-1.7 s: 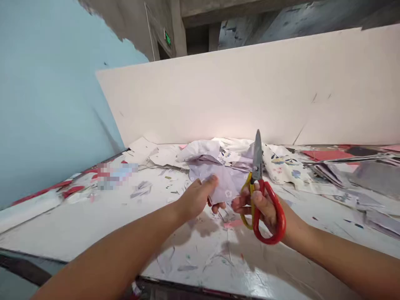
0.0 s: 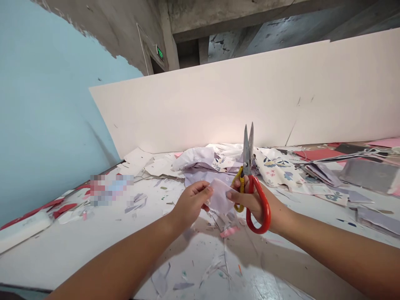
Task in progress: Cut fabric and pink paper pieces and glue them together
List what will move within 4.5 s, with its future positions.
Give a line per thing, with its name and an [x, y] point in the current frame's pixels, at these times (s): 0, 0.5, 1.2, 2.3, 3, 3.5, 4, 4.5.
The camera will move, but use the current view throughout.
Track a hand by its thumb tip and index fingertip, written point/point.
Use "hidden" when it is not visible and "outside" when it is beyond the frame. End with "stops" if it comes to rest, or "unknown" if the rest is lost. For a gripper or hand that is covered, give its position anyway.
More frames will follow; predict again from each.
red and yellow handled scissors: [250, 177] [250, 177] [253, 177] [250, 178] [258, 174] [260, 169] [266, 167] [255, 175]
small lavender floral fabric piece: [219, 197] [219, 202] [222, 198] [220, 192] [216, 195] [219, 188] [219, 181] [223, 198]
left hand: [213, 187]/[215, 193] [212, 187]/[208, 196] [218, 194]/[214, 194] [209, 193]/[205, 190] [203, 183]/[216, 185] [208, 191]/[207, 186] [199, 192]/[202, 176] [214, 204]/[218, 187]
right hand: [229, 194]/[236, 192] [229, 193]/[236, 192] [231, 197]/[239, 192] [231, 195]/[239, 191] [236, 184]/[241, 183] [236, 181]/[246, 179] [242, 176]/[251, 176] [235, 187]/[242, 183]

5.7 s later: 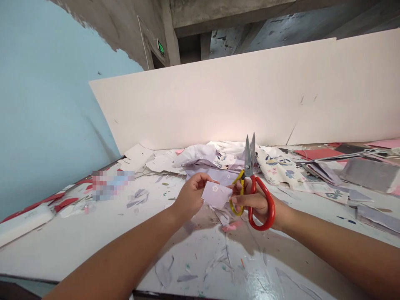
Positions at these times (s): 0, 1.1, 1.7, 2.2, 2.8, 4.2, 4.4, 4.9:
red and yellow handled scissors: [251, 178] [258, 175] [259, 175] [261, 178] [253, 178] [246, 183] [256, 177] [253, 181]
small lavender floral fabric piece: [217, 195] [223, 200] [224, 201] [222, 199] [220, 191] [222, 205] [224, 194] [225, 201]
left hand: [217, 190]/[212, 184] [210, 192]/[216, 191] [209, 205]/[216, 194] [222, 207]/[224, 193] [220, 197]/[223, 192] [220, 191]/[215, 201] [222, 195]/[222, 189] [223, 197]/[219, 199]
right hand: [233, 200]/[243, 193] [236, 196]/[242, 185] [235, 194]/[243, 185] [234, 190]/[241, 185] [230, 196]/[240, 193] [229, 201]/[237, 197] [232, 193]/[241, 189] [231, 194]/[237, 193]

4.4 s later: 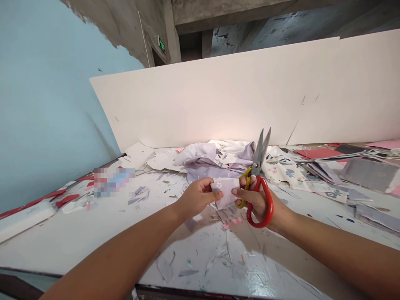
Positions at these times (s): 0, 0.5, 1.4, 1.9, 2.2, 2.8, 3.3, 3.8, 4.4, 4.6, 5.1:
red and yellow handled scissors: [257, 175] [254, 179] [267, 173] [267, 173] [269, 173] [266, 175] [259, 176] [261, 174] stops
left hand: [224, 193]/[224, 187] [225, 194]/[220, 196] [228, 199]/[219, 196] [225, 198]/[217, 199] [224, 192]/[215, 193] [228, 194]/[216, 181] [225, 189]/[224, 190] [221, 186]/[218, 183] [220, 188]/[217, 182] [221, 186]/[220, 186] [222, 188]/[218, 185]
right hand: [234, 191]/[243, 187] [232, 192]/[238, 190] [240, 182]/[248, 180] [239, 182]/[248, 182] [240, 184]/[248, 181] [238, 189]/[247, 183] [232, 190]/[241, 189] [236, 185]/[245, 184] stops

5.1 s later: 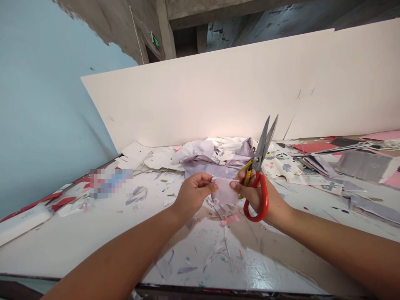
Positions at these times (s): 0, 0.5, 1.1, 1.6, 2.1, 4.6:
small lavender floral fabric piece: [224, 191] [224, 191] [222, 194] [222, 193] [223, 193] [213, 180]
left hand: [219, 184]/[215, 182] [218, 185]/[213, 181] [216, 180]/[215, 184] [212, 178]/[211, 188] [213, 179]/[213, 187] [210, 176]/[207, 175]

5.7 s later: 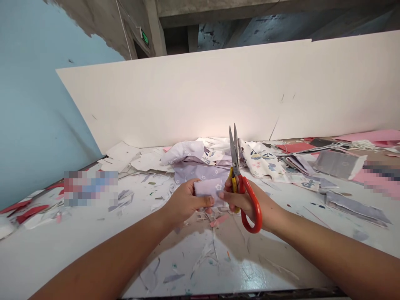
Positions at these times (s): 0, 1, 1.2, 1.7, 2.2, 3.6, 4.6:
red and yellow handled scissors: [238, 177] [223, 195] [222, 194] [221, 195] [220, 195] stops
small lavender floral fabric piece: [209, 191] [190, 170] [190, 170] [189, 171] [188, 170] [186, 169] [189, 173]
left hand: [215, 198]/[210, 189] [197, 175]/[192, 169] [198, 175]/[193, 170] [198, 175]/[191, 169] [197, 175]/[190, 169] [195, 174]/[189, 165] [198, 177]/[192, 169]
right hand: [220, 193]/[228, 191] [217, 193]/[226, 214] [217, 193]/[225, 213] [216, 194]/[229, 214] [215, 194]/[229, 214] [210, 204]/[222, 216] [223, 201]/[229, 220]

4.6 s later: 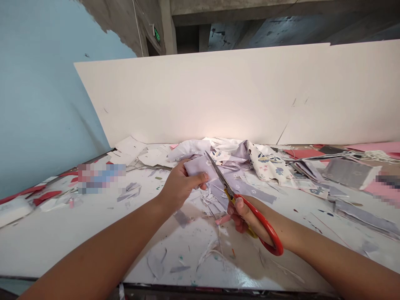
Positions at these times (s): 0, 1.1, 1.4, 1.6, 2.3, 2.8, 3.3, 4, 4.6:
red and yellow handled scissors: [233, 196] [233, 194] [233, 194] [233, 194] [257, 176] [253, 178] [249, 177] [253, 173] [247, 176]
small lavender floral fabric piece: [201, 169] [206, 174] [207, 174] [207, 174] [223, 200] [218, 189] [216, 185] [220, 185] [224, 192]
left hand: [210, 174]/[203, 166] [214, 180]/[208, 173] [214, 180]/[209, 173] [215, 179]/[209, 173] [230, 209]/[225, 197] [220, 185]/[218, 188] [218, 184]/[214, 186] [222, 193]/[218, 187] [196, 170]/[191, 163]

